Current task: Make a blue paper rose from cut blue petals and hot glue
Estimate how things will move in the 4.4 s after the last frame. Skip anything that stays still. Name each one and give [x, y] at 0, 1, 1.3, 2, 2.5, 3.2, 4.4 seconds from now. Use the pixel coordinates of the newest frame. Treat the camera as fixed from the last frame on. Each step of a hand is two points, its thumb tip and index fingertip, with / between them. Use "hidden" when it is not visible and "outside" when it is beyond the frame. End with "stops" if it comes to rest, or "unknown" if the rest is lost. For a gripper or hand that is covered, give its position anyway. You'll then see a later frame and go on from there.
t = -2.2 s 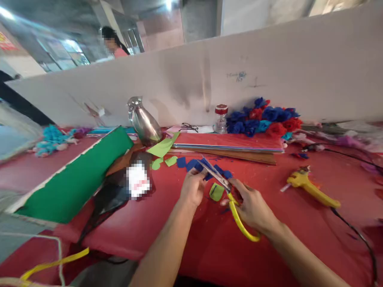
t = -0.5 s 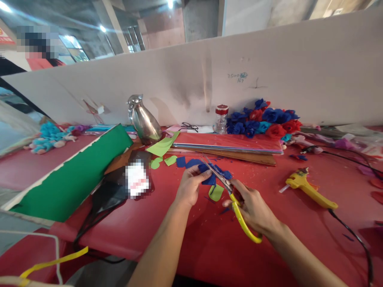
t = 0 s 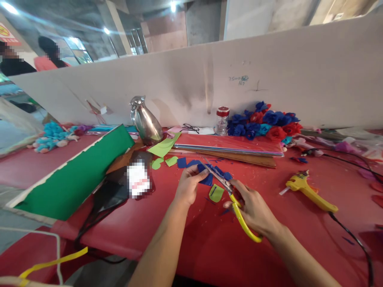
yellow and red handled scissors: [233, 198] [236, 198] [239, 200] [240, 199] [238, 201] [242, 199] [239, 199]
stack of blue paper petals: [205, 175] [207, 179] [208, 181] [213, 180] [208, 181] [210, 177] [207, 175]
left hand: [211, 171]/[208, 171] [214, 177]/[212, 175] [216, 180]/[215, 177] [221, 179]/[218, 176] [216, 181]/[215, 177] [221, 179]/[218, 176] [215, 177]/[213, 175]
right hand: [228, 201]/[226, 188] [228, 202]/[226, 187] [231, 203]/[230, 190] [234, 201]/[232, 185] [229, 205]/[231, 191] [234, 202]/[234, 187] [234, 205]/[232, 191]

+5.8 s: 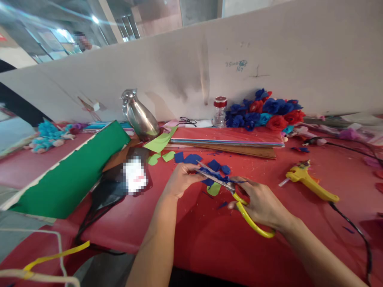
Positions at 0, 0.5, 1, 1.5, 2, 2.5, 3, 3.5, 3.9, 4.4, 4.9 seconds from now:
yellow and red handled scissors: [237, 196] [237, 198] [237, 197] [236, 198] [243, 185] [260, 191] stops
stack of blue paper petals: [206, 176] [209, 181] [211, 183] [210, 185] [206, 176] [180, 160] [169, 158] [151, 166] [156, 167] [173, 207] [169, 205]
blue paper offcut: [214, 165] [214, 165] [214, 165] [214, 165] [214, 165] [214, 165] [214, 165] [214, 165] [214, 165] [209, 164] [220, 156]
left hand: [210, 177]/[210, 173] [212, 181]/[211, 177] [214, 183]/[214, 177] [215, 185]/[215, 179] [210, 175]/[209, 174] [187, 156]/[184, 158] [174, 154]/[172, 155] [160, 163]/[159, 160] [164, 165]/[164, 163] [176, 205]/[179, 201] [172, 203]/[174, 201]
right hand: [229, 202]/[228, 183] [228, 202]/[228, 186] [229, 199]/[233, 191] [229, 199]/[232, 190] [239, 185]/[242, 180] [258, 189]/[257, 187] [224, 174]/[218, 170] [197, 227]/[198, 206] [143, 270]/[138, 250] [211, 168]/[206, 163] [220, 160]/[221, 150]

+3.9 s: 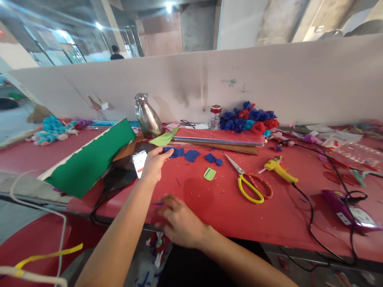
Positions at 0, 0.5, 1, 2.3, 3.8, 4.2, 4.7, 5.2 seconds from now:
stack of blue paper petals: [168, 151] [178, 186] [176, 183] [211, 156] stops
blue paper offcut: [210, 158] [205, 157] [215, 150] [220, 147] stops
left hand: [175, 149]/[173, 149] [181, 183]/[182, 181] [178, 180]/[179, 180] [210, 154]/[207, 156] [214, 159]/[216, 160] [213, 158]/[214, 161] stops
right hand: [157, 224]/[151, 213] [207, 160]/[204, 156] [214, 153]/[216, 146] [215, 156]/[215, 158] [217, 155]/[220, 157] [216, 157]/[217, 159] [223, 154]/[222, 155] [214, 160]/[212, 160]

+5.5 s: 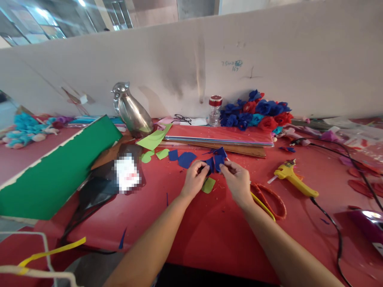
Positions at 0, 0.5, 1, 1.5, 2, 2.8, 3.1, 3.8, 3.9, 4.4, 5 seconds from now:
blue paper petal: [218, 163] [216, 161] [191, 160] [198, 160] [207, 166] [209, 164] stops
left hand: [208, 166]/[209, 171] [207, 167]/[211, 164] [192, 161]/[189, 155] [199, 163]/[197, 155] [207, 168]/[205, 157] [203, 166]/[202, 163] [208, 169]/[212, 166] [211, 169]/[213, 171] [211, 170]/[213, 171] [204, 164]/[205, 166] [206, 165]/[207, 167]
right hand: [221, 165]/[219, 164] [216, 166]/[213, 167] [216, 167]/[217, 159] [220, 166]/[219, 162] [212, 169]/[212, 171] [217, 168]/[217, 169] [214, 170]/[213, 171] [213, 172]/[213, 174] [213, 173]/[212, 173] [219, 168]/[219, 169] [218, 168]/[217, 170]

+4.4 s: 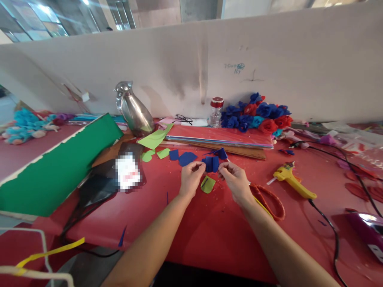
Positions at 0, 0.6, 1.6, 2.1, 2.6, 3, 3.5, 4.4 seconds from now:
blue paper petal: [212, 164] [211, 164] [212, 166] [212, 164] [224, 166] [224, 165] [214, 167] [220, 167]
left hand: [205, 164]/[205, 166] [207, 165]/[207, 167] [208, 167]/[208, 170] [207, 166]/[206, 168] [196, 169]/[198, 161] [195, 166]/[196, 158] [212, 167]/[215, 167] [202, 168]/[207, 166]
right hand: [220, 168]/[219, 169] [218, 168]/[218, 170] [218, 169]/[218, 171] [220, 167]/[219, 168] [235, 165]/[230, 161] [228, 169]/[225, 169] [216, 170]/[214, 171] [227, 169]/[225, 170]

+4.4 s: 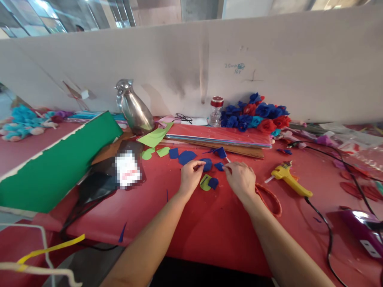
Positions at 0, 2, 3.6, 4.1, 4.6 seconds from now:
left hand: [201, 167]/[206, 164] [217, 256]/[230, 243] unknown
right hand: [225, 168]/[224, 168] [207, 179]/[204, 178] unknown

